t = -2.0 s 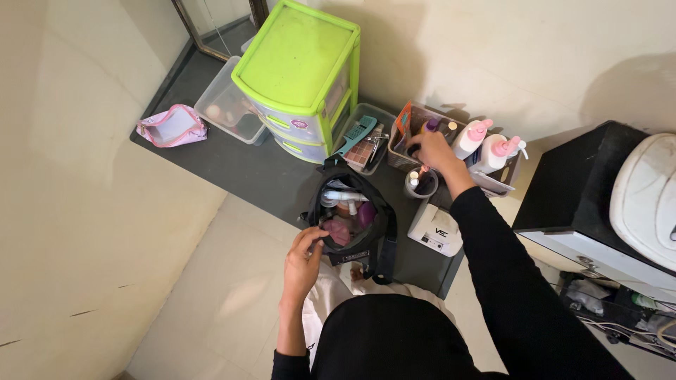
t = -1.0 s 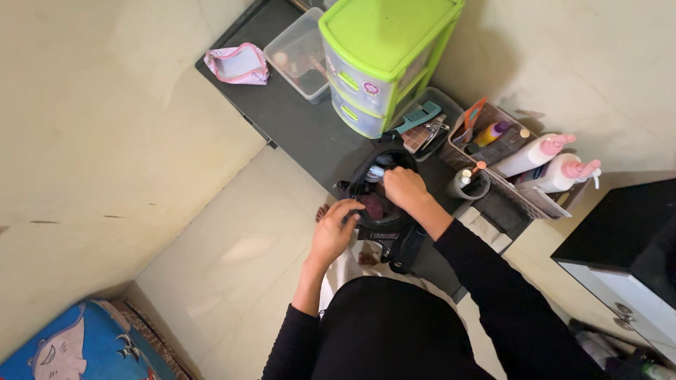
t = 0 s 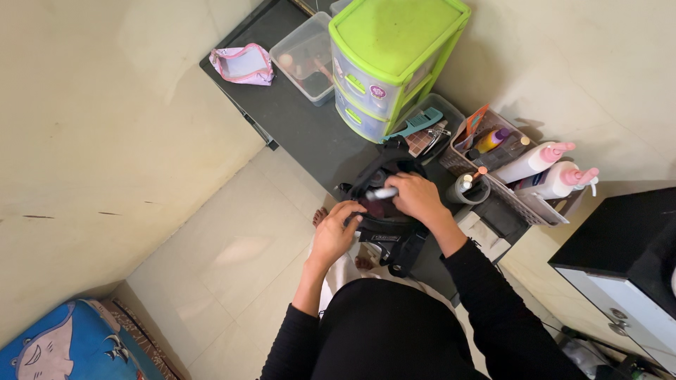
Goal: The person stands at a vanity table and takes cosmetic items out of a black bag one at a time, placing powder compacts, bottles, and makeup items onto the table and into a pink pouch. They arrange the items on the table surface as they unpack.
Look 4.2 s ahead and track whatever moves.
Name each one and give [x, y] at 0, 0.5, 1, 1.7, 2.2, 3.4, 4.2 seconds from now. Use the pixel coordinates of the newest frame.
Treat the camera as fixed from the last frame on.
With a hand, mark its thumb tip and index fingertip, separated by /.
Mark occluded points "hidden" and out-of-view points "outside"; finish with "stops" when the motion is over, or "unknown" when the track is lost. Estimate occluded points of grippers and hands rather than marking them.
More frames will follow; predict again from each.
white tube with clear cap: [384, 193] [405, 172] [431, 160] [539, 163] [516, 167] hidden [486, 153]
right hand: [398, 198]/[390, 189] [402, 184]/[397, 165] [438, 165]/[424, 145] [541, 171]/[560, 164] [513, 169]/[523, 158] [489, 155]/[491, 138] [379, 189]/[373, 185]

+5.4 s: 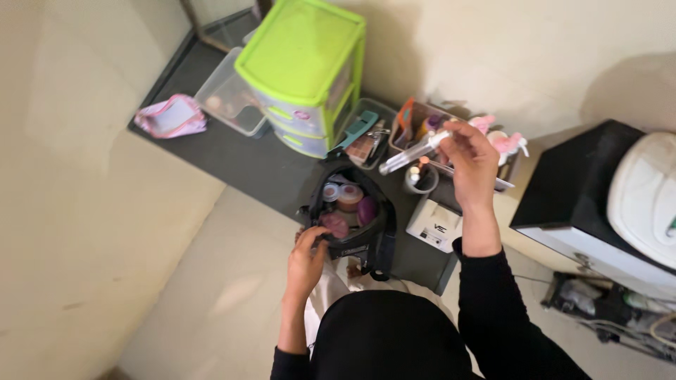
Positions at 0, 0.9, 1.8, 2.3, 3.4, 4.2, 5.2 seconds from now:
slim clear spray bottle: [413, 153] [434, 148] [439, 138] stops
small clear glass bottle: hidden hidden hidden [350, 195] [409, 159] [428, 141] hidden
right hand: [444, 141]/[446, 127] [433, 151]/[430, 142] [354, 187]/[350, 179] [356, 192]/[349, 187] [424, 155]/[431, 137] [437, 143]/[434, 129] [344, 192]/[339, 185]

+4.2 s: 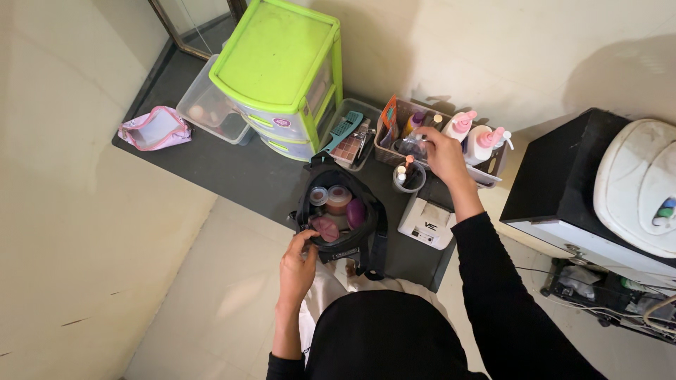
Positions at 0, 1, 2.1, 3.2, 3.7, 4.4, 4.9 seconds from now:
small round jar with white rim: [318, 195] [318, 195] [341, 177] [346, 153] stops
small round jar with white rim: [338, 194] [338, 194] [338, 194] [338, 194] [338, 194] [330, 200] [324, 203]
left hand: [314, 246]/[315, 233] [312, 245]/[313, 233] [313, 248]/[311, 237] [311, 243]/[312, 232] [311, 243]/[310, 232] [305, 243]/[309, 228] [306, 225]/[305, 221]
right hand: [423, 144]/[419, 130] [331, 198]/[326, 190] [352, 170]/[344, 165] [351, 157]/[353, 145] [338, 162]/[336, 161] [334, 189]/[337, 187] [326, 212]/[315, 201]

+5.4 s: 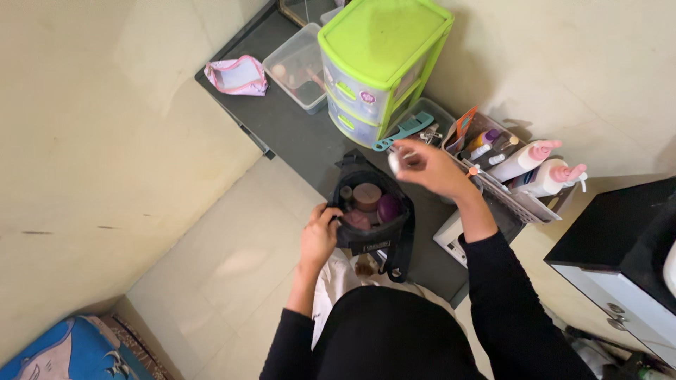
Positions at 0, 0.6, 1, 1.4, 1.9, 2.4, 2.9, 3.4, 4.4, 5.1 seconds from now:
black bag: [372, 213] [376, 195] [371, 191] [369, 195] [367, 212] [366, 223] [369, 229] [371, 227] [362, 226] [362, 226]
small round jar with white rim: [398, 161] [411, 146] [407, 145] [407, 154] stops
purple round compact: [388, 209] [388, 209] [388, 209] [388, 209] [385, 213] [383, 216] [366, 203] [397, 132] [416, 41] [415, 26]
left hand: [336, 222]/[339, 212] [342, 228]/[346, 217] [342, 227]/[344, 217] [350, 232]/[350, 222] [349, 237]/[351, 228] [349, 241]/[348, 233] [350, 241]/[349, 230] [345, 216]/[353, 206] [341, 173]/[348, 163] [327, 203]/[332, 192]
right hand: [400, 177]/[396, 147] [417, 154]/[414, 127] [413, 154]/[408, 126] [391, 180]/[383, 176] [373, 208]/[375, 208] [377, 209]/[377, 209] [380, 199]/[375, 189] [423, 135]/[415, 132] [433, 43]/[443, 47] [368, 172]/[366, 173]

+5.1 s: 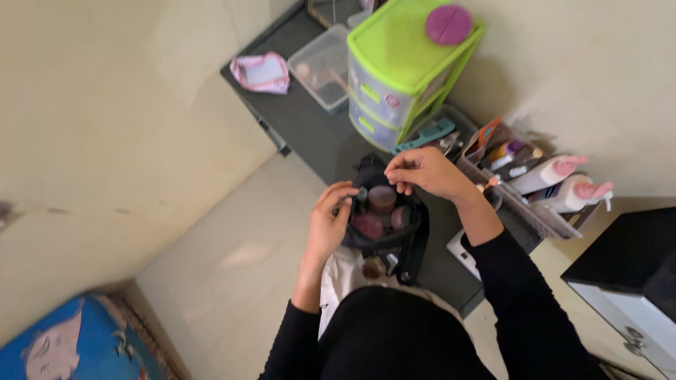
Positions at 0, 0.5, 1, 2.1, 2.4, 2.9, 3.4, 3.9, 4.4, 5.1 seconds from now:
black bag: [387, 220] [377, 223] [372, 230] [388, 229] [388, 229] [388, 229] [388, 229] [384, 209] stops
bright pink round compact: [368, 226] [368, 226] [364, 227] [460, 75] [464, 32] [451, 26] [456, 6] stops
left hand: [348, 201]/[354, 190] [344, 219]/[349, 210] [341, 221]/[347, 212] [367, 154]/[374, 144] [372, 152]/[380, 142] [370, 162]/[376, 154] [362, 178]/[368, 171] [349, 196]/[356, 190] [344, 199]/[350, 192] [345, 203]/[349, 196]
right hand: [391, 174]/[388, 174] [377, 220]/[382, 211] [376, 227]/[379, 218] [478, 81]/[471, 80] [474, 43]/[473, 46] [472, 37]/[469, 54] [455, 122]/[448, 128] [385, 205]/[385, 196] [380, 199]/[381, 196] [397, 197]/[395, 185]

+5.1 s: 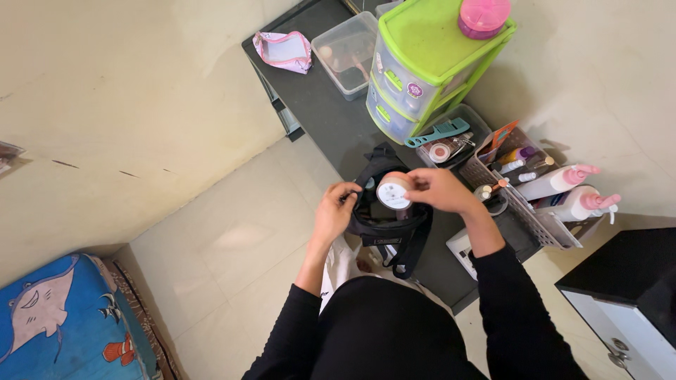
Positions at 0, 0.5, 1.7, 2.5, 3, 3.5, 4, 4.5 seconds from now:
peach powder jar: [395, 191] [365, 137] [372, 29] [365, 20] stops
pale pink round compact: [404, 214] [404, 214] [404, 214] [404, 214] [404, 214] [404, 208] [404, 201] [404, 192]
left hand: [354, 195]/[357, 189] [340, 143]/[358, 146] [280, 91]/[292, 90] [313, 91]/[326, 90] [358, 137]/[370, 134] [357, 160]/[367, 153] stops
right hand: [406, 196]/[404, 184] [376, 162]/[383, 143] [364, 48]/[390, 33] [343, 76]/[341, 72] [406, 200]/[400, 196] [397, 205]/[397, 205] [401, 210]/[402, 208] [423, 203]/[413, 192]

